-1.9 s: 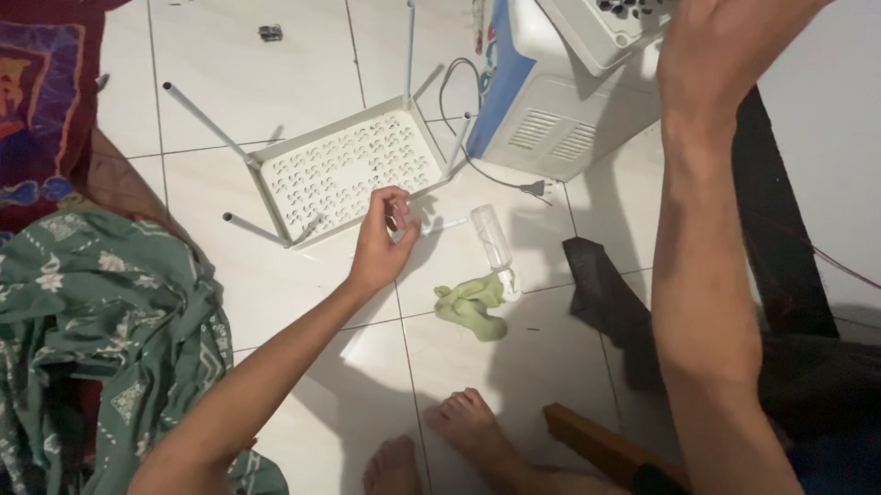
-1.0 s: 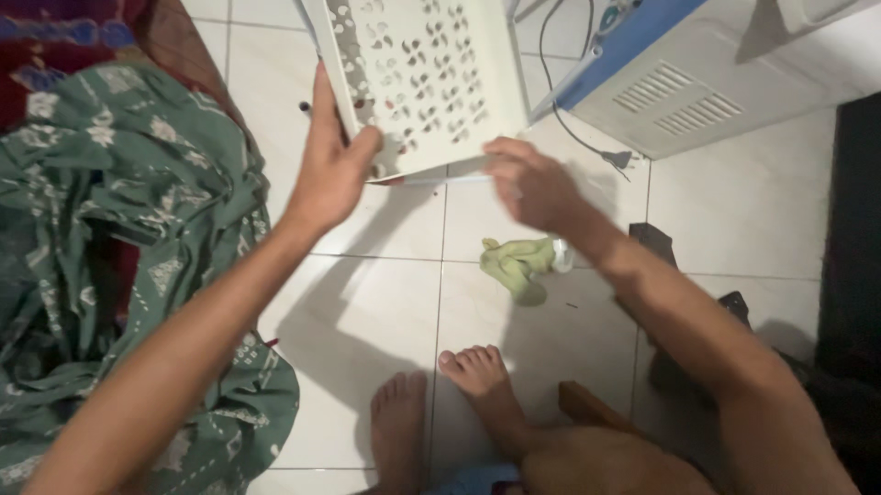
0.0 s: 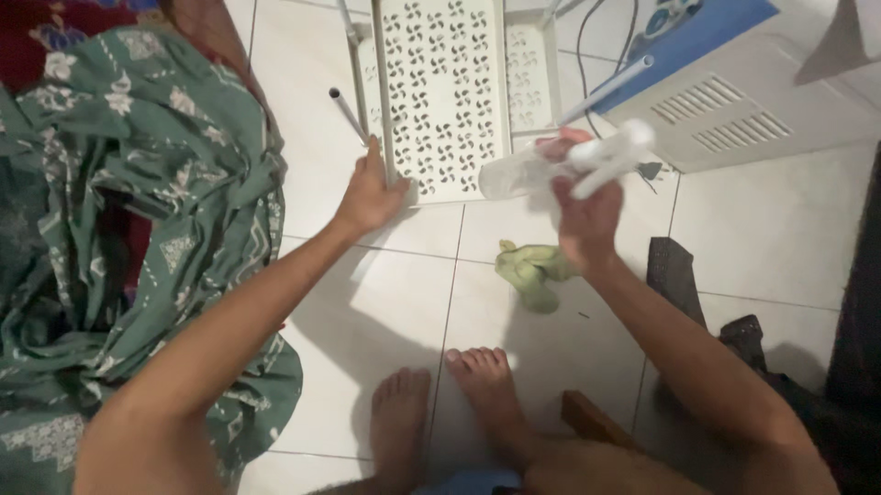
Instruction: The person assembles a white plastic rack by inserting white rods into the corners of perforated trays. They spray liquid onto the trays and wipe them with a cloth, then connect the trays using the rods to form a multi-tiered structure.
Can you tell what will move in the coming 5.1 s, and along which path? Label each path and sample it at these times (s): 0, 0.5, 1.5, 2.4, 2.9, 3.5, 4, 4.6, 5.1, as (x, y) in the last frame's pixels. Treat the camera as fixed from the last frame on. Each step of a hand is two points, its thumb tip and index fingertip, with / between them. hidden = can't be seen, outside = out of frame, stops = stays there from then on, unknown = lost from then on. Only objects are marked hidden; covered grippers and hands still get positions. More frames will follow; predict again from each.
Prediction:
white perforated plastic tray: (440, 89) (427, 103) (441, 106) (433, 111) (452, 129) (425, 140) stops
clear spray bottle with white trigger: (553, 166) (495, 233) (497, 235) (530, 198) (502, 182) (505, 192) (513, 211) (471, 214) (454, 241)
left hand: (408, 181)/(374, 133) (478, 286)/(497, 257) (389, 190)/(403, 196) (389, 207)/(394, 205) (360, 218)/(373, 202) (365, 213)/(375, 212) (367, 206)/(336, 183) (469, 259)/(460, 214) (440, 299)/(458, 261)
right hand: (559, 174)/(549, 148) (521, 209)/(504, 169) (491, 175)/(479, 212) (557, 143)/(506, 167) (506, 142)/(500, 173) (509, 149)/(507, 181) (572, 126)/(505, 157) (472, 201)/(474, 199) (478, 250)/(459, 214)

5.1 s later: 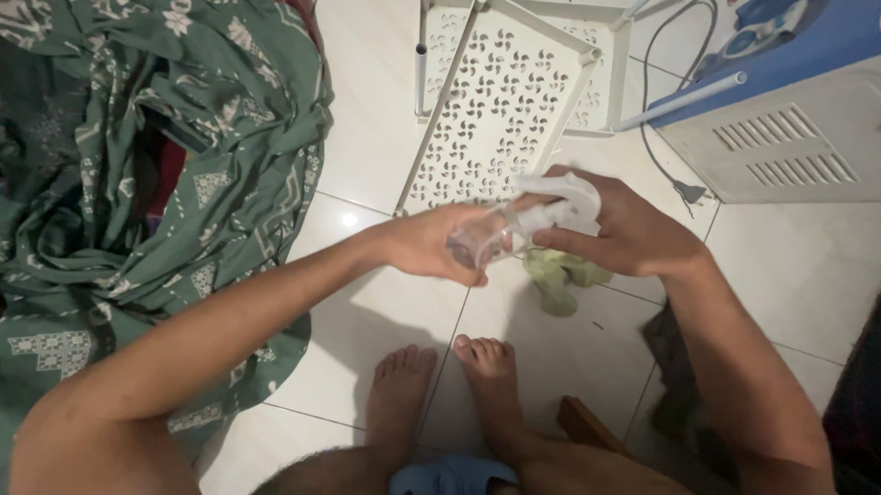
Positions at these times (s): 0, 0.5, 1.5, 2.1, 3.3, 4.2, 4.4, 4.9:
clear spray bottle with white trigger: (512, 228) (489, 218) (485, 206) (488, 215) (500, 195) (508, 203) (508, 203) (486, 207)
left hand: (481, 285)/(505, 248) (452, 259)/(466, 234) (450, 234)/(450, 188) (443, 237)/(460, 199) (467, 234)/(473, 197) (515, 249)/(518, 190) (519, 207)/(517, 194) (510, 173)/(517, 180)
right hand: (537, 243)/(523, 200) (508, 233)/(508, 200) (566, 215)/(575, 172) (540, 244)/(513, 205) (517, 192)/(617, 86) (529, 222)/(559, 98) (536, 218)/(569, 99) (551, 204)/(561, 126)

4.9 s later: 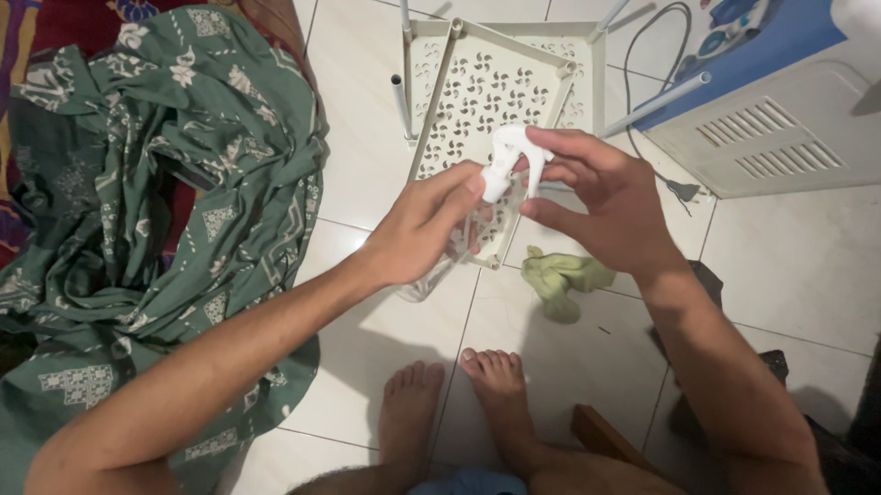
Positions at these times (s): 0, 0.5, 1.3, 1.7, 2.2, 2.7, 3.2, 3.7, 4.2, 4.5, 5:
clear spray bottle with white trigger: (468, 220) (474, 204) (493, 150) (566, 196) (549, 200) (532, 235) (533, 199) (534, 196) (534, 196) (536, 191) (538, 185)
left hand: (486, 187)/(497, 192) (476, 148)/(511, 159) (462, 113)/(491, 169) (481, 167)/(514, 197) (431, 179)/(430, 154) (419, 184)/(406, 181) (422, 194)/(415, 190) stops
right hand: (530, 213)/(530, 139) (504, 179)/(539, 76) (505, 145)/(557, 75) (538, 192)/(520, 178) (539, 170)/(514, 181) (516, 171)/(496, 196) (500, 185)/(531, 185) (505, 175)/(529, 185) (502, 181)/(527, 183) (508, 173)/(527, 175) (512, 168)/(522, 175)

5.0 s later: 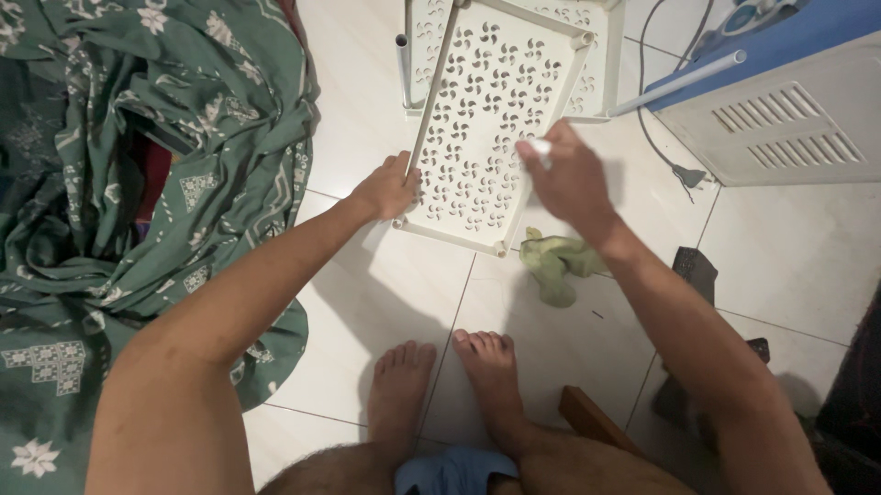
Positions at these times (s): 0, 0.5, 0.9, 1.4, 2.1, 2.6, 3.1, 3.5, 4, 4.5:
white perforated plastic tray: (491, 124) (491, 123) (490, 123) (492, 124) (494, 126) (489, 125) (492, 130) (485, 129) (509, 124) (525, 143)
clear spray bottle with white trigger: (545, 165) (586, 131) (578, 131) (600, 107) (546, 236) (685, 178) (670, 191) (673, 182) stops
light green cloth: (556, 263) (556, 263) (556, 263) (556, 263) (556, 263) (556, 263) (556, 263) (556, 263) (566, 221) (553, 80)
left hand: (416, 170)/(409, 166) (416, 172)/(409, 167) (416, 172)/(409, 167) (416, 172)/(409, 168) (417, 172)/(410, 167) (415, 171)/(408, 166) (432, 192)/(404, 177) (421, 250)/(391, 171) (441, 244)/(420, 147) (460, 250)/(442, 146)
right hand: (519, 147)/(527, 155) (574, 92)/(592, 101) (572, 89)/(564, 116) (593, 72)/(592, 102) (529, 218)/(541, 212) (669, 161)/(673, 147) (650, 187)/(686, 162) (580, 243)/(615, 225) (555, 219)/(568, 189) (541, 116)/(534, 84)

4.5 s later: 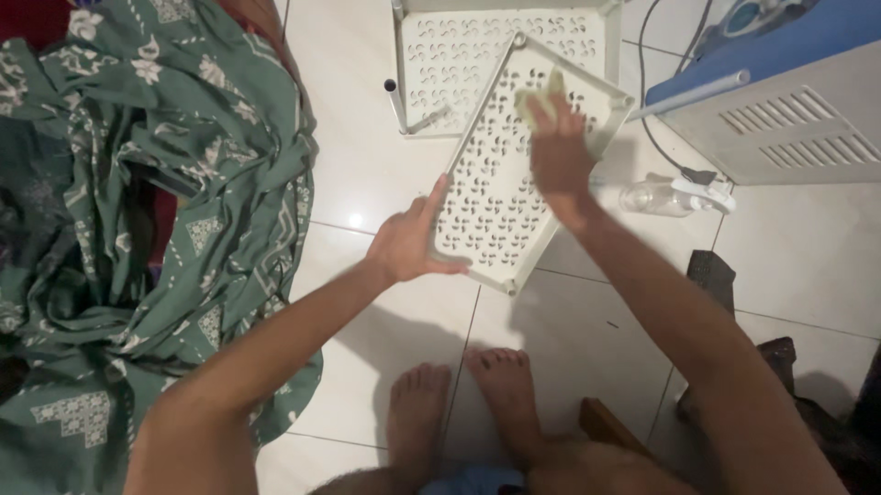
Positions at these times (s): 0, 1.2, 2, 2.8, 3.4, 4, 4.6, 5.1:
white perforated plastic tray: (520, 165) (531, 160) (506, 141) (487, 127) (489, 131) (497, 134) (495, 142) (493, 124)
light green cloth: (542, 106) (445, 238) (488, 234) (518, 240) (547, 66) (470, 223) (541, 235) (541, 235)
white rack tray with four upright rods: (505, 66) (505, 66) (505, 66) (505, 66) (505, 66) (505, 66) (505, 66) (481, 67)
left hand: (463, 271)/(439, 170) (459, 281)/(439, 180) (458, 267)/(426, 169) (462, 263)/(422, 174) (447, 253)/(423, 179) (446, 256)/(426, 179) (435, 206)/(397, 130) (359, 98)/(366, 106)
right hand: (535, 134)/(527, 104) (447, 262)/(435, 245) (489, 254)/(470, 244) (500, 220)/(509, 216) (537, 77)/(526, 32) (457, 240)/(440, 220) (539, 183)/(563, 175) (564, 143)/(560, 128)

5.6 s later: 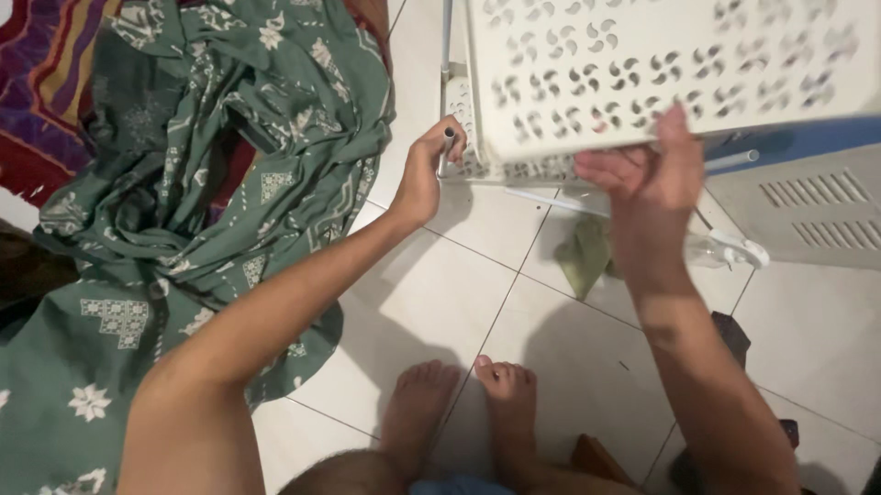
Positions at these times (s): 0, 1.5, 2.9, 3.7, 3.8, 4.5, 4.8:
white perforated plastic tray: (661, 41) (610, 36) (602, 41) (504, 69) (501, 86) (621, 25) (593, 47)
white rack tray with four upright rods: (530, 138) (541, 128) (565, 120) (612, 111) stops
left hand: (436, 144)/(449, 161) (430, 106)/(462, 139) (440, 97)/(448, 118) (392, 43)/(400, 51) (402, 45)/(407, 59) (594, 118)/(573, 4) (609, 213)/(630, 141)
right hand: (683, 116)/(634, 100) (611, 91)/(588, 87) (629, 100)/(589, 97) (633, 188)/(683, 182) (629, 188)/(684, 172) (497, 222)/(558, 130) (637, 181)/(606, 143)

